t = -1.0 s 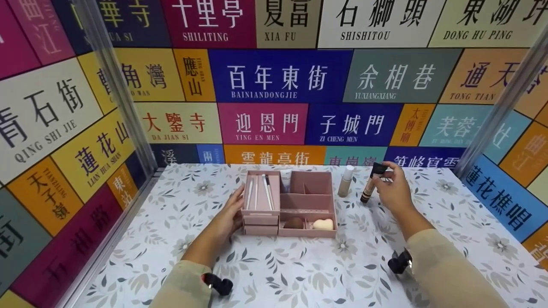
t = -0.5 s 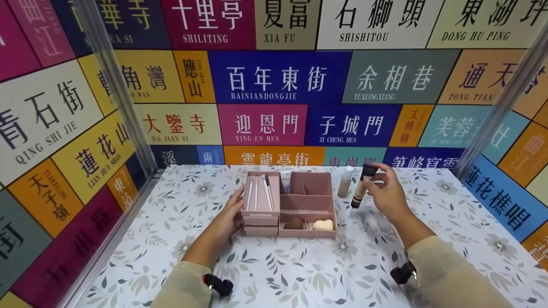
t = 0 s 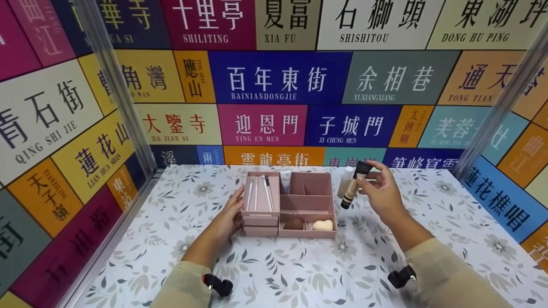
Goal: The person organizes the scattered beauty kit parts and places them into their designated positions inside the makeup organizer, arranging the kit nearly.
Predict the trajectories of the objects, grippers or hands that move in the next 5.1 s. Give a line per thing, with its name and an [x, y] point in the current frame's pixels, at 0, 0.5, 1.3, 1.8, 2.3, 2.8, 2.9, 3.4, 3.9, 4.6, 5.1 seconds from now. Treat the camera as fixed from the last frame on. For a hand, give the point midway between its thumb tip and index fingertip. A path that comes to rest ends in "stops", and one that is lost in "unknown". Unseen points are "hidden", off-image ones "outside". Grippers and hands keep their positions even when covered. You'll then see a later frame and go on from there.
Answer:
beige foundation tube with black cap: [355, 185] [332, 182] [308, 172] [301, 182] stops
right hand: [367, 164] [348, 164] [321, 156] [308, 170] [308, 171] [321, 173] [325, 174] [349, 175] [357, 176] [352, 169] [354, 167]

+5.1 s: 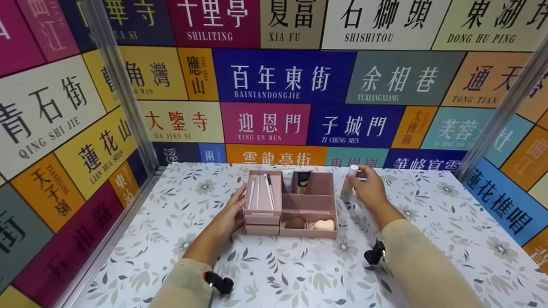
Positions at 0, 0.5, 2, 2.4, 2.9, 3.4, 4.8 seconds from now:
small beige bottle with white cap: [348, 183] [352, 170] [321, 179] [321, 182] stops
right hand: [356, 167] [358, 155] [328, 164] [326, 170] [324, 176] [327, 174] [354, 178]

